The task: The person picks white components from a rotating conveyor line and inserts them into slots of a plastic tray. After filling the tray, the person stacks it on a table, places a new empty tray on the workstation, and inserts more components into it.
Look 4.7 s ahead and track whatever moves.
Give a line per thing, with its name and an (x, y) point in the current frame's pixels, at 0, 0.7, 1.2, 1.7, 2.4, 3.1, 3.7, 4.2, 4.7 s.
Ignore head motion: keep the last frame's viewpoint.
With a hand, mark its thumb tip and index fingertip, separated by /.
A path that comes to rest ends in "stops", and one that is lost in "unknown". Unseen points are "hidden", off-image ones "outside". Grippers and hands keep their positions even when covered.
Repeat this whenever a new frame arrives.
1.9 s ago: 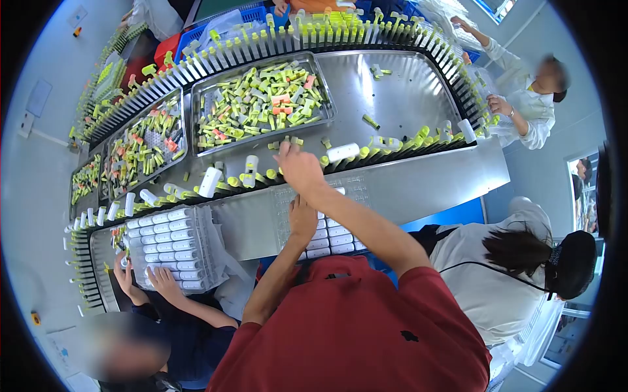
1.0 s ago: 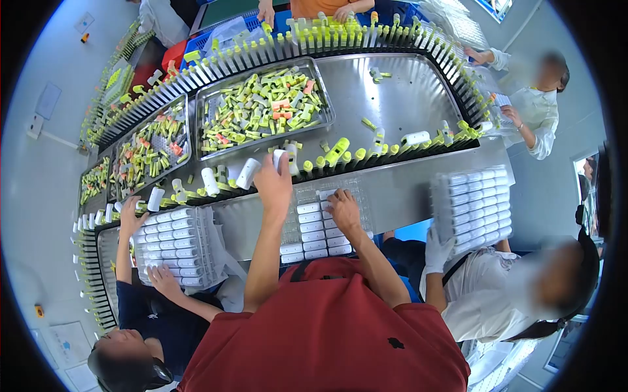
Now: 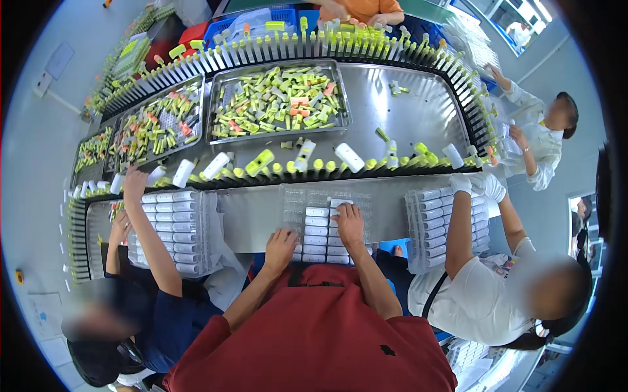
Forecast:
white plastic component: (341, 204) (330, 147) (274, 161) (228, 167) (228, 167) (228, 167) hidden hidden hidden
white plastic component: (295, 249) (209, 173) (197, 170) (170, 163) (170, 163) hidden hidden hidden hidden
white plastic component: (295, 257) (295, 257) (295, 257) (293, 254) (289, 175) (253, 157) (228, 169) (228, 169) hidden
white plastic component: hidden hidden hidden (338, 205) (339, 204) (356, 196) (349, 147) (304, 160) (304, 160)
left hand: (298, 245)/(296, 239) (216, 171)/(203, 160) (218, 184)/(205, 173) (289, 255)/(288, 246) (286, 188)/(275, 168) (238, 173)/(224, 164) (326, 234)/(321, 218) (332, 217)/(333, 204) (332, 219)/(334, 208)
right hand: (333, 217)/(337, 209) (327, 146)/(335, 149) (278, 178)/(286, 167) (340, 210)/(338, 201) (333, 208)/(334, 199) (352, 199)/(354, 192) (340, 156)/(350, 146) (324, 194)/(331, 174) (348, 233)/(351, 223)

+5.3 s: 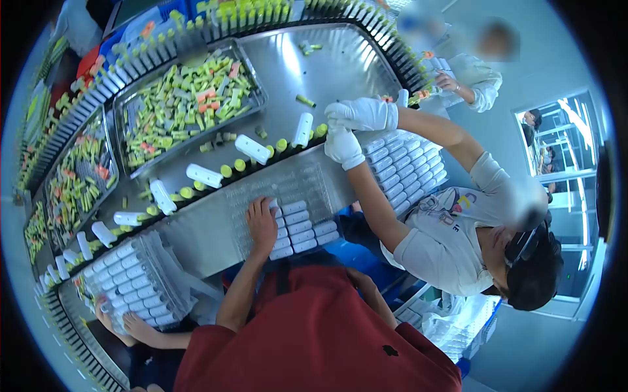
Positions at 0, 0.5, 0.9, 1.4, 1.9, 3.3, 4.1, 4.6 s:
white plastic component: (271, 204) (266, 203) (248, 211) (263, 143) (207, 163) hidden hidden hidden
white plastic component: hidden hidden hidden hidden hidden (203, 165) (129, 207) (105, 229)
left hand: (276, 210)/(272, 199) (267, 206)/(261, 197) (246, 209)/(247, 198) (290, 171)/(285, 153) (219, 163)/(206, 158) (222, 170)/(211, 151) (174, 209)/(156, 204) (279, 226)/(272, 215)
right hand: (346, 278)/(347, 273) (279, 182)/(277, 167) (256, 175)/(253, 161) (358, 155)/(358, 144) (357, 139)/(363, 143) (380, 145)/(379, 142) (379, 82)/(382, 79) (366, 158)/(369, 153)

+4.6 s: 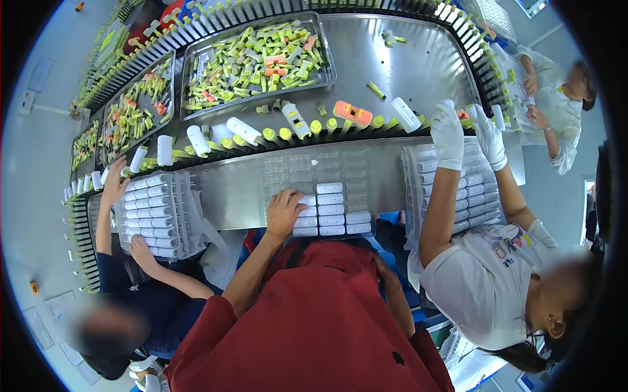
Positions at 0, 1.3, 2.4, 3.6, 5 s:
white plastic component: (305, 200) (208, 134) hidden hidden hidden
white plastic component: (306, 212) (306, 212) (311, 149) (206, 141) hidden
white plastic component: (330, 188) (330, 188) (329, 192) (436, 143) (199, 172)
left hand: (305, 208)/(301, 194) (234, 161)/(211, 149) (305, 152)/(300, 139) (278, 195)/(277, 175) (333, 157)/(336, 163)
right hand: (420, 170)/(425, 165) (362, 247)/(366, 246) (323, 196)/(325, 186) (420, 133)/(424, 128) (321, 210)/(321, 199)

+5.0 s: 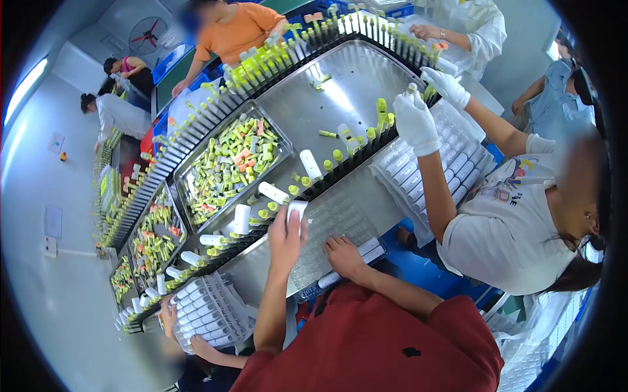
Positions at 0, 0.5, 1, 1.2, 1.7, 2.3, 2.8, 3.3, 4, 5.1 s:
white plastic component: (295, 213) (313, 158) (190, 257) (190, 257) (190, 257) (190, 257) (190, 257) hidden hidden hidden
white plastic component: hidden (331, 253) (325, 221) (283, 177) (245, 211) (210, 242) (210, 242) hidden hidden hidden
white plastic component: hidden (328, 280) (328, 280) (330, 278) (331, 277) (241, 208) (237, 222) (237, 222) (237, 222) hidden
white plastic component: hidden hidden hidden hidden hidden (342, 251) (342, 251) (342, 251) (346, 248) (236, 218)
left hand: (294, 210)/(303, 213) (319, 155)/(308, 158) (302, 240)/(286, 229) (324, 274)/(321, 269) (333, 279)/(327, 270) (244, 212)/(233, 206) (259, 254)/(234, 247) (321, 272)/(319, 260) (346, 253)/(338, 244) (236, 219)/(226, 217)
right hand: (332, 255)/(328, 246) (335, 252)/(328, 245) (330, 225)/(326, 214) (287, 184)/(286, 172) (252, 227)/(249, 207) (343, 263)/(344, 260) (395, 273)/(404, 274) (396, 289)/(404, 296) (382, 279)/(382, 271) (362, 238)/(367, 231)

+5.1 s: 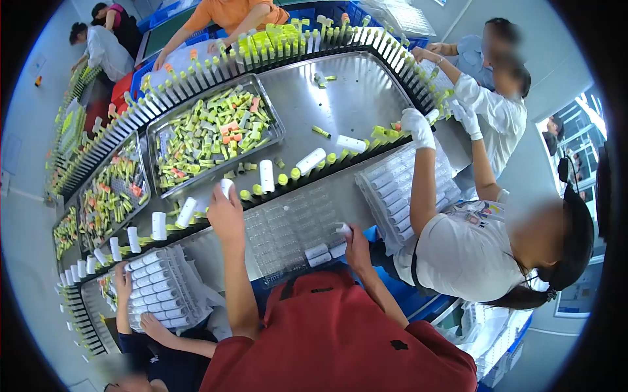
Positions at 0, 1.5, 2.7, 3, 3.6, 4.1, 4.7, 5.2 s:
white plastic component: (316, 251) (332, 244) (359, 144) (350, 144) (276, 179) (276, 179) hidden hidden
white plastic component: (339, 250) (336, 251) (336, 241) (332, 221) (397, 145) (354, 128) (305, 163) (305, 163)
left hand: (231, 188)/(219, 184) (324, 253)/(317, 247) (329, 158)/(319, 149) (315, 176)/(312, 156) (328, 258)/(326, 251) (328, 258)/(326, 250) (325, 264)/(326, 255) (327, 260)/(329, 249)
right hand: (344, 233)/(347, 227) (342, 251)/(344, 244) (340, 244)/(344, 235) (338, 224)/(337, 217) (398, 139)/(402, 142) (347, 135)/(359, 131) (321, 207)/(325, 210) (356, 244)/(367, 234)

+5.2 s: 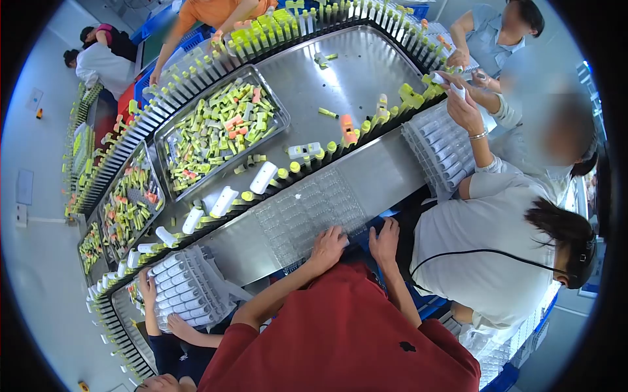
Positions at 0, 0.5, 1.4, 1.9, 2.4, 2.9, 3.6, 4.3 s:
clear plastic slotted tray: (310, 216) (310, 216) (340, 190) (440, 349) outside outside hidden hidden
plastic tray full of white components: hidden hidden (371, 378) (371, 378) (371, 378) (371, 378) (371, 378) (361, 348)
white plastic component: (342, 238) (299, 149) hidden hidden hidden hidden hidden hidden
left hand: (344, 248)/(345, 237) (304, 150)/(289, 141) (364, 298)/(380, 300) outside outside (330, 338)/(332, 342) (322, 350)/(330, 348) (376, 330)/(371, 320)
right hand: (373, 229)/(384, 218) (357, 232)/(363, 232) (358, 239)/(378, 241) (402, 389)/(411, 386) outside (362, 360)/(362, 345) (352, 364)/(356, 357) (343, 332)/(345, 327)

